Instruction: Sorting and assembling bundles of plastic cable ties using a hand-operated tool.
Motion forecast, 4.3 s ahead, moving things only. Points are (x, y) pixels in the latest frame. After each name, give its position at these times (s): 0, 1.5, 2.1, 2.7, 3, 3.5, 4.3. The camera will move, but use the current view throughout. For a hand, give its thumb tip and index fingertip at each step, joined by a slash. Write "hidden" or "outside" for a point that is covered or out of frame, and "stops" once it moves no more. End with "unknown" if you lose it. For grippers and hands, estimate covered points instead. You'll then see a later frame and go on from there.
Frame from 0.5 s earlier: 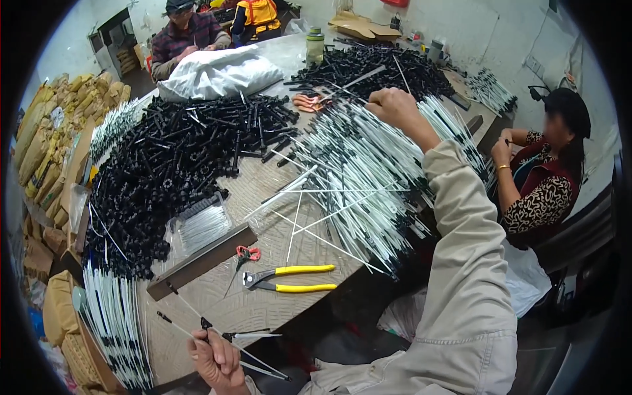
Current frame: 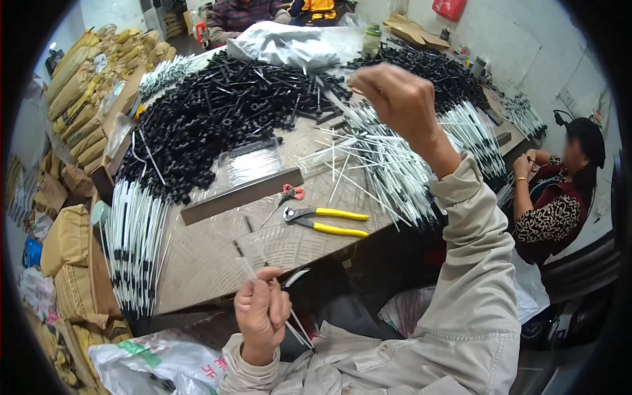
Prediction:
bundle of white rods with black tips: (276, 301) (291, 308) (273, 309) (301, 312) (215, 309) (241, 313) (333, 305)
white hinged rod with black joints: (351, 99) (336, 310) hidden hidden hidden hidden hidden
white hinged rod with black joints: hidden hidden hidden (369, 88) (324, 168) (297, 272) hidden
left hand: (253, 281)/(274, 274) (266, 280)/(278, 268) (237, 289)/(246, 278) (292, 294)/(310, 301) (187, 295)/(195, 275) (181, 298)/(181, 282) (336, 285)/(352, 273)
right hand: (356, 84)/(360, 80) (322, 273)/(317, 286) (399, 155)/(397, 147) (386, 113)/(390, 113) (367, 198)/(371, 198) (392, 228)/(386, 229) (387, 152)/(395, 154)

